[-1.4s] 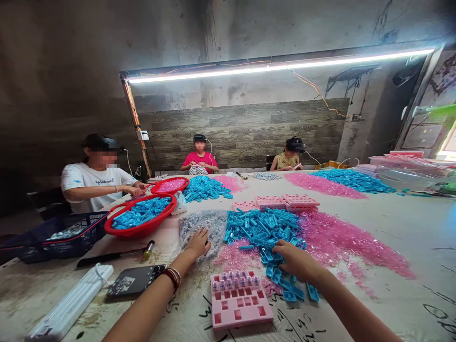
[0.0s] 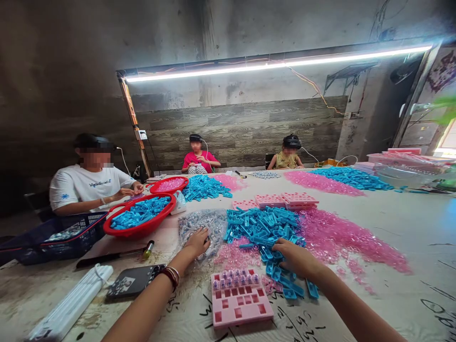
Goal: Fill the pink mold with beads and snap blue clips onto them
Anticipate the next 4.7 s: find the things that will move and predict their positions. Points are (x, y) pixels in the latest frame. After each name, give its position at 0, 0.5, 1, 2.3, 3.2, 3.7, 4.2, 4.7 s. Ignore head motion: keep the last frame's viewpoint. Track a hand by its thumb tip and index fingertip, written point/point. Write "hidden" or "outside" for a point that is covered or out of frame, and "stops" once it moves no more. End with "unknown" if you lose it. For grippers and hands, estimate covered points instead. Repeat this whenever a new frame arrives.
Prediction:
left hand: (207, 243)/(210, 234) (207, 243)/(210, 234) (207, 243)/(211, 235) (201, 251)/(206, 242) (241, 298)/(244, 282) (234, 304)/(244, 294) (233, 307)/(243, 304) (227, 284)/(232, 273)
right hand: (288, 264)/(271, 254) (289, 264)/(272, 255) (290, 265)/(275, 252) (256, 262)/(252, 262) (273, 309)/(262, 317) (276, 305)/(267, 311) (276, 304)/(265, 307) (272, 295)/(262, 297)

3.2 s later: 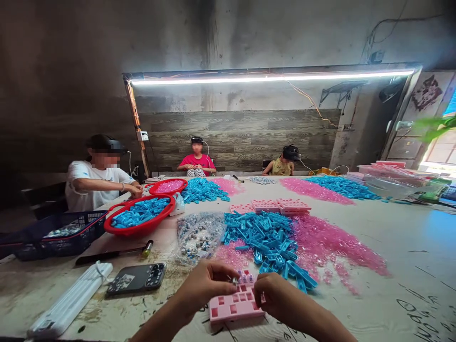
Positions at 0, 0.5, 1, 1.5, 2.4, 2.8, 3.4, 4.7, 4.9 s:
left hand: (238, 292)/(241, 279) (231, 300)/(240, 292) (229, 303)/(239, 301) (225, 282)/(229, 272) (220, 292)/(228, 285) (217, 299)/(225, 294) (219, 301)/(225, 302) stops
right hand: (266, 305)/(257, 312) (269, 301)/(260, 307) (269, 301)/(259, 304) (266, 292)/(257, 294) (251, 281)/(241, 279) (250, 282)/(242, 282) (258, 286)/(242, 283) (250, 312)/(236, 311) (252, 308)/(237, 309)

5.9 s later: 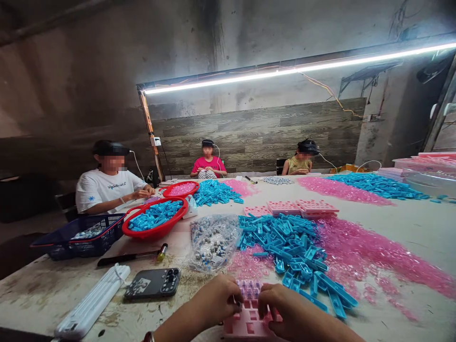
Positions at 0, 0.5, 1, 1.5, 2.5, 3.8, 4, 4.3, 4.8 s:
left hand: (236, 311)/(244, 310) (237, 302)/(241, 305) (237, 306)/(239, 310) (237, 304)/(240, 308) (237, 299)/(241, 313) (236, 308)/(241, 296) (230, 300)/(242, 296) (230, 297)/(241, 293) (234, 304)/(236, 297)
right hand: (280, 327)/(263, 325) (279, 326)/(263, 323) (279, 328)/(263, 325) (278, 329)/(263, 327) (281, 330)/(263, 327) (265, 307)/(253, 300) (259, 304)/(248, 297) (259, 303)/(248, 298) (249, 304)/(240, 297)

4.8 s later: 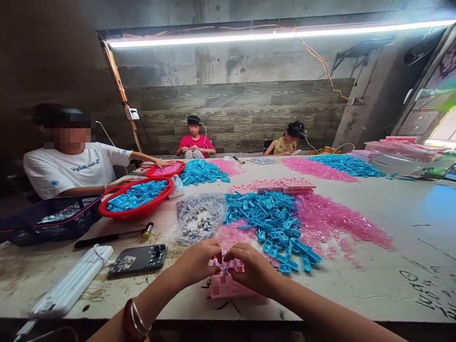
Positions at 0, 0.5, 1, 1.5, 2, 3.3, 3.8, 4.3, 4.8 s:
left hand: (219, 270)/(220, 265) (222, 271)/(222, 265) (224, 271)/(221, 269) (225, 271)/(224, 270) (224, 271)/(225, 271) (223, 273)/(223, 274) (223, 273)/(223, 277) (224, 271)/(222, 275) (219, 266)/(225, 255)
right hand: (232, 269)/(224, 264) (229, 271)/(223, 265) (225, 272)/(222, 271) (228, 271)/(222, 273) (224, 272)/(231, 279) (234, 271)/(234, 279) (230, 269)/(231, 272) (231, 270)/(229, 270) (238, 269)/(228, 266)

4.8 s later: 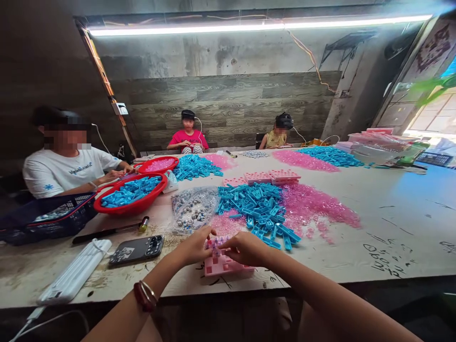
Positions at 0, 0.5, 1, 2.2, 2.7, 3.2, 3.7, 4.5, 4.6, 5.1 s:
left hand: (211, 250)/(217, 241) (214, 252)/(223, 243) (220, 264)/(222, 233) (214, 258)/(215, 243) (190, 223)/(195, 223) (187, 228)/(193, 226) (208, 241)/(213, 242) (215, 251)/(217, 258) stops
right hand: (228, 251)/(220, 250) (220, 260)/(217, 235) (220, 260)/(228, 252) (222, 256)/(219, 238) (240, 231)/(234, 227) (243, 234)/(237, 232) (238, 244)/(232, 241) stops

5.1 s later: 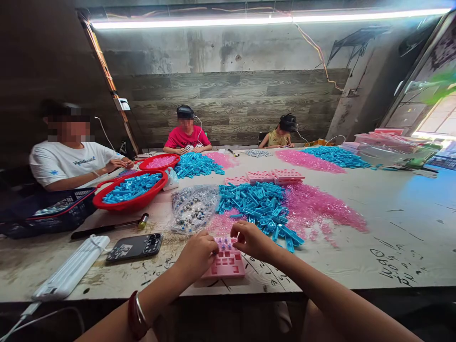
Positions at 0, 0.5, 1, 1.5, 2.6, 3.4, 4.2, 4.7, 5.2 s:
left hand: (213, 253)/(217, 257) (212, 254)/(216, 257) (213, 251)/(217, 257) (212, 249)/(216, 256) (210, 246)/(211, 246) stops
right hand: (238, 243)/(234, 241) (237, 244)/(233, 241) (237, 243)/(231, 241) (240, 242)/(229, 240) (218, 247)/(216, 242) (218, 250)/(215, 244) (217, 250)/(216, 241) (232, 242)/(219, 244) (226, 252)/(213, 252)

